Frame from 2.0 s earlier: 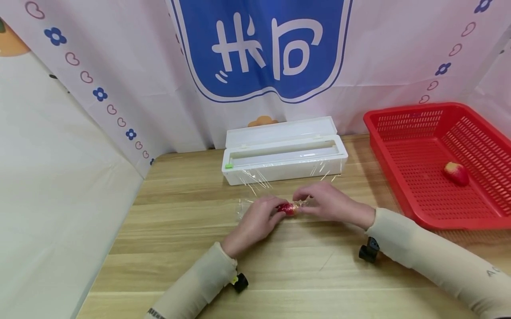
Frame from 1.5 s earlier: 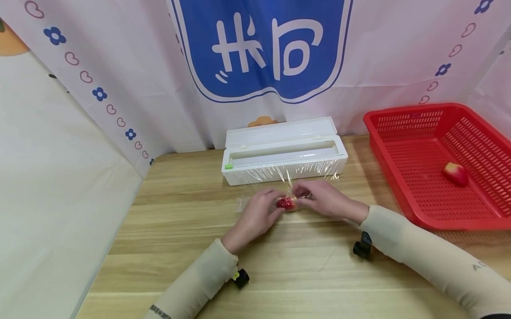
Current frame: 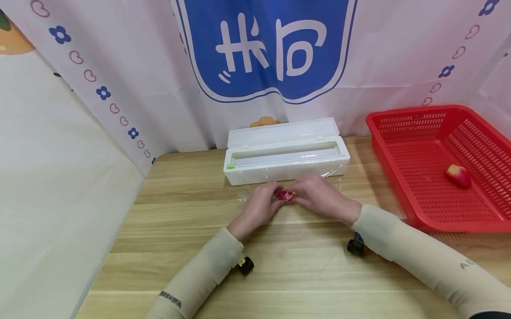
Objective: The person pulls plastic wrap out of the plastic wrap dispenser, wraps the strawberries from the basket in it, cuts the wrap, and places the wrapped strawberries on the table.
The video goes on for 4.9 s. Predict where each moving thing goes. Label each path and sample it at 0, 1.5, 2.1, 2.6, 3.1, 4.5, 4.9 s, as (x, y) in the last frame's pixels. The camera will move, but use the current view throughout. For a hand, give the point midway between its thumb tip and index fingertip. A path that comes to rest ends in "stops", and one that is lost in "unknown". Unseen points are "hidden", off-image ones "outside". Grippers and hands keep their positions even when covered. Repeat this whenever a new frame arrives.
clear plastic wrap sheet: (287, 187) (281, 190) (280, 190) (272, 192) stops
green slide cutter: (231, 166) (231, 166) (231, 166) (231, 166) (231, 166) hidden (246, 164)
left hand: (278, 196) (233, 175) (230, 175) (229, 176) (227, 176) stops
right hand: (280, 197) (280, 196) (279, 194) (258, 180) (228, 166) (231, 166) (240, 164)

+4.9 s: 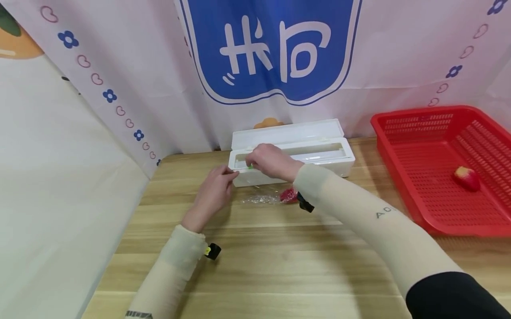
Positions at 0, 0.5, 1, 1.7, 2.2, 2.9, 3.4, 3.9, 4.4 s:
red strawberry: (289, 196) (289, 196) (289, 196) (289, 196) (289, 196) (289, 196) (289, 195) (290, 200) (295, 218)
clear plastic wrap sheet: (279, 196) (279, 196) (279, 196) (279, 196) (279, 196) (279, 196) (284, 195) (288, 200) (292, 213)
green slide cutter: (250, 166) (283, 162) (317, 158) (335, 157) (348, 156) stops
left hand: (229, 176) (229, 177) (230, 176) (229, 177) (230, 177) (229, 176) (228, 176) (228, 176) (238, 187)
right hand: (244, 166) (277, 163) (310, 159) (328, 157) (342, 155) (327, 163) (286, 196) (285, 200) (291, 217)

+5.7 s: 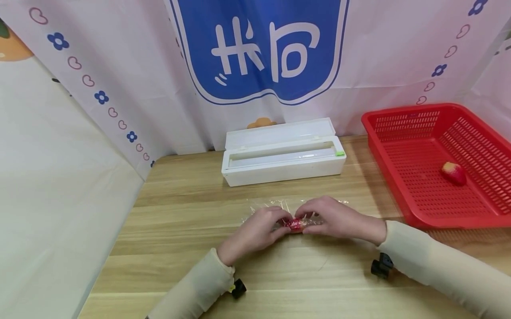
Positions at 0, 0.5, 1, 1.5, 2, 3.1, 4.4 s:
red strawberry: (295, 225) (296, 223) (295, 218) (294, 215) (293, 209) (292, 199) (284, 203)
clear plastic wrap sheet: (295, 218) (295, 220) (296, 217) (294, 215) (295, 209) (296, 198) (290, 203)
left hand: (286, 226) (286, 220) (287, 219) (286, 217) (282, 208) (276, 199) (277, 198)
right hand: (291, 225) (292, 220) (293, 216) (292, 214) (288, 210) (286, 199) (280, 205)

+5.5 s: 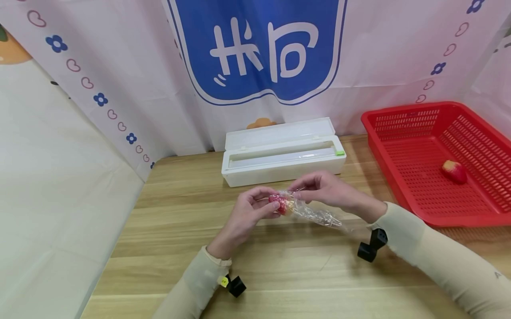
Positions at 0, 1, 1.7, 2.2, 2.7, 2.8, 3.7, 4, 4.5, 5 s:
red strawberry: (280, 204) (281, 206) (279, 201) (279, 198) (277, 193) (277, 193) (280, 202) (283, 199) stops
clear plastic wrap sheet: (302, 209) (293, 207) (284, 201) (283, 198) (282, 194) (282, 194) (294, 191) (293, 187) (290, 192) (286, 194)
left hand: (272, 200) (277, 201) (275, 195) (271, 191) (268, 189) (268, 188) (281, 199) (279, 197) (279, 196) (274, 192)
right hand: (284, 194) (283, 201) (280, 201) (282, 200) (277, 200) (276, 202) (279, 206) (293, 191) (288, 192) (284, 188)

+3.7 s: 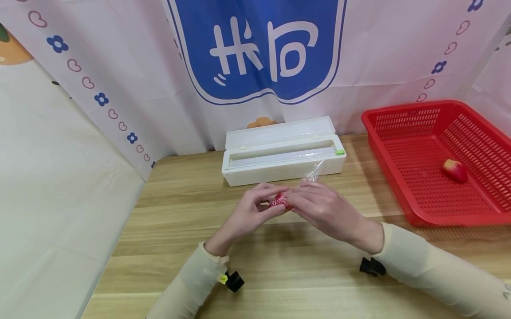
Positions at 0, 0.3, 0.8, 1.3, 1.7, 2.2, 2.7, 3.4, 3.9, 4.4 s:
red strawberry: (280, 201) (283, 198) (285, 198) (282, 195) (281, 194) (282, 194) (284, 195) (281, 190) (278, 186) (279, 182)
clear plastic wrap sheet: (294, 191) (293, 186) (290, 192) (286, 193) (285, 191) (286, 190) (288, 190) (283, 187) stops
left hand: (281, 198) (278, 196) (279, 195) (274, 192) (271, 188) (273, 187) (276, 186) (271, 180) stops
right hand: (278, 205) (292, 190) (288, 191) (284, 187) (282, 186) (283, 185) (286, 184) (288, 185) (285, 187) (285, 189)

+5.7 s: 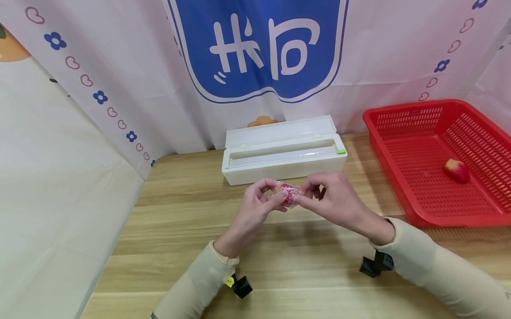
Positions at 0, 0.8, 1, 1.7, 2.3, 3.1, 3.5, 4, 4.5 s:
right hand: (290, 198) (287, 195) (288, 194) (291, 199) (287, 189) (285, 186) (290, 180) (285, 191) (292, 182)

